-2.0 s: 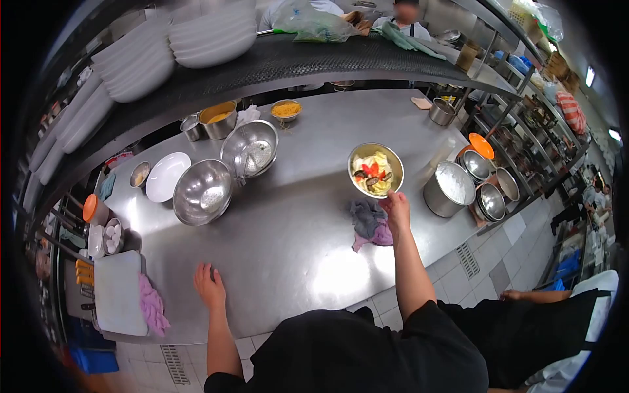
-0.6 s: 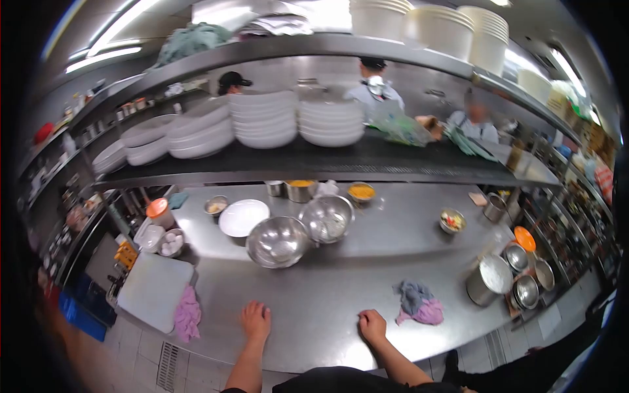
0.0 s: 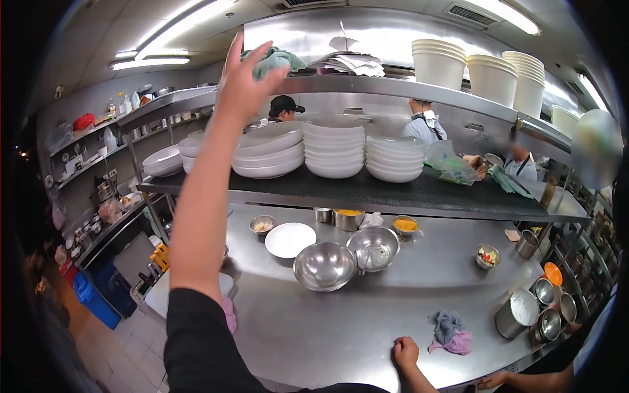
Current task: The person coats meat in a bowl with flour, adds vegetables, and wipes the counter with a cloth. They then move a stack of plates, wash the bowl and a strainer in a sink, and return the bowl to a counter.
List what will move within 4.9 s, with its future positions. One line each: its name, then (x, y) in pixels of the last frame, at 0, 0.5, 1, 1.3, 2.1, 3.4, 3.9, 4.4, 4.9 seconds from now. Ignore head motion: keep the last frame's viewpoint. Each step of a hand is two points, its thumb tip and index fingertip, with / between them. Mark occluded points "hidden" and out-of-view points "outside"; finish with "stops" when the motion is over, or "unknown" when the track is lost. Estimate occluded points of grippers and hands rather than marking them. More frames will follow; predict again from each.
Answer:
green cloth: (275, 61) (276, 63) (322, 267) (383, 342) (373, 311) (336, 331) (363, 333) (336, 355) (347, 338)
left hand: (285, 72)/(270, 44) (272, 55)/(260, 55) (317, 294)/(309, 277) (386, 361)/(382, 349) (381, 308)/(376, 300) (327, 312)/(342, 308) (352, 330)/(369, 327) (362, 383)/(363, 376) (324, 338)/(346, 335)
right hand: (399, 341)/(399, 340) (401, 340)/(400, 338) (404, 314)/(395, 314) (390, 330)/(382, 329) (389, 333)/(375, 332) (348, 350)/(355, 321) (358, 338)/(369, 315) (342, 354)/(337, 341) (356, 346)/(354, 323)

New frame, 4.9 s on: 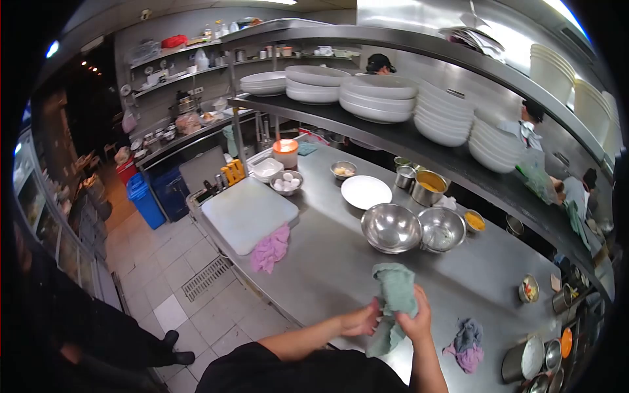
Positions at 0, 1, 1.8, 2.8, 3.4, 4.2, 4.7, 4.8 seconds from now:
green cloth: (393, 300) outside (436, 34) stops
left hand: (372, 292)/(390, 298) outside (394, 37)/(381, 28) (347, 76)/(340, 83) stops
right hand: (398, 310)/(407, 287) (437, 328)/(438, 327) (477, 305)/(475, 305) (564, 208)/(560, 206) (561, 205)/(564, 206) (568, 201)/(567, 201) stops

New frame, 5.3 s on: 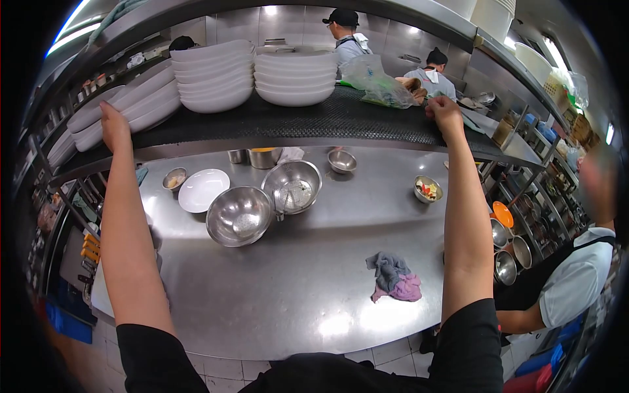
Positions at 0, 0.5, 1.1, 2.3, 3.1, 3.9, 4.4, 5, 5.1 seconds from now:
right hand: (428, 95)/(428, 100) (427, 97)/(427, 100) (427, 100)/(426, 98) (432, 97)/(429, 96) (405, 200)/(422, 180) (345, 218)/(349, 208) (380, 266)/(377, 262) (343, 256)/(338, 254) (329, 288)/(322, 287)

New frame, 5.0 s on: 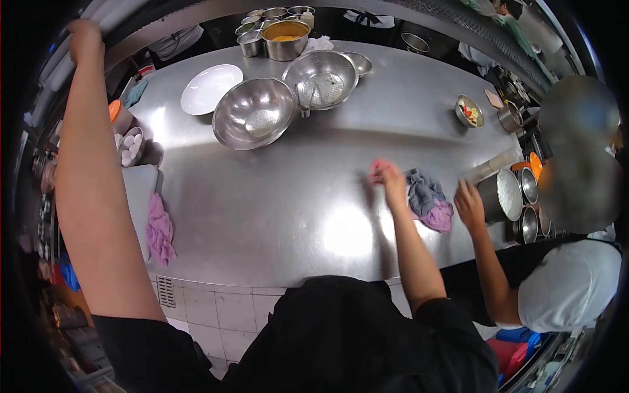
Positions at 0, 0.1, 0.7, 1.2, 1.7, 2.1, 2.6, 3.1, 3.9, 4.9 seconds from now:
right hand: (380, 167)/(374, 164) (359, 205)/(352, 203) (354, 216)/(351, 214) (351, 217)/(347, 217) (352, 216)/(347, 216) (357, 214)/(351, 213) (355, 216)/(351, 214) (354, 216)/(351, 215) (357, 213)/(352, 213) (319, 239)/(313, 238)

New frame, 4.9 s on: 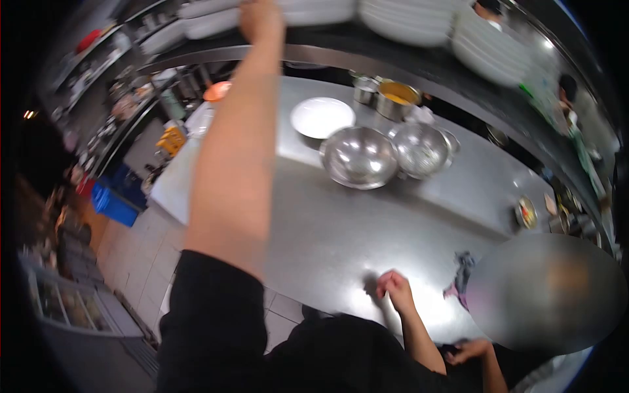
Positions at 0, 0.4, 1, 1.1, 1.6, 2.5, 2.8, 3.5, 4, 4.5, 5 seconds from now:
left hand: outside/(255, 4) outside outside outside outside outside outside outside outside/(247, 0) stops
right hand: (381, 281)/(377, 279) (399, 258)/(400, 247) (404, 258)/(407, 249) (404, 258)/(407, 249) (404, 258)/(407, 249) (412, 260)/(414, 251) stops

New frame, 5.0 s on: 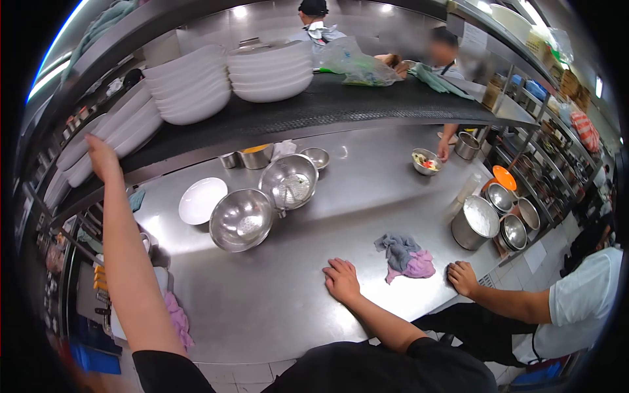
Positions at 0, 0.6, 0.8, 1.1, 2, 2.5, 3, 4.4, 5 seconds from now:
small steel bowl with flour residue: hidden hidden hidden hidden (145, 246) (145, 246) (151, 246) outside (95, 383)
left hand: (87, 132)/(97, 141) (90, 133)/(97, 140) (89, 133)/(96, 139) (89, 134)/(95, 139) (86, 136)/(91, 146) (162, 258)/(168, 261) (176, 250)/(178, 252) outside outside
right hand: (329, 275)/(326, 268) (330, 276)/(328, 267) (331, 276)/(328, 267) (331, 276)/(328, 268) (326, 276)/(322, 270) (324, 275)/(319, 268) (323, 275)/(318, 268) outside/(179, 392) (105, 360)/(107, 361)

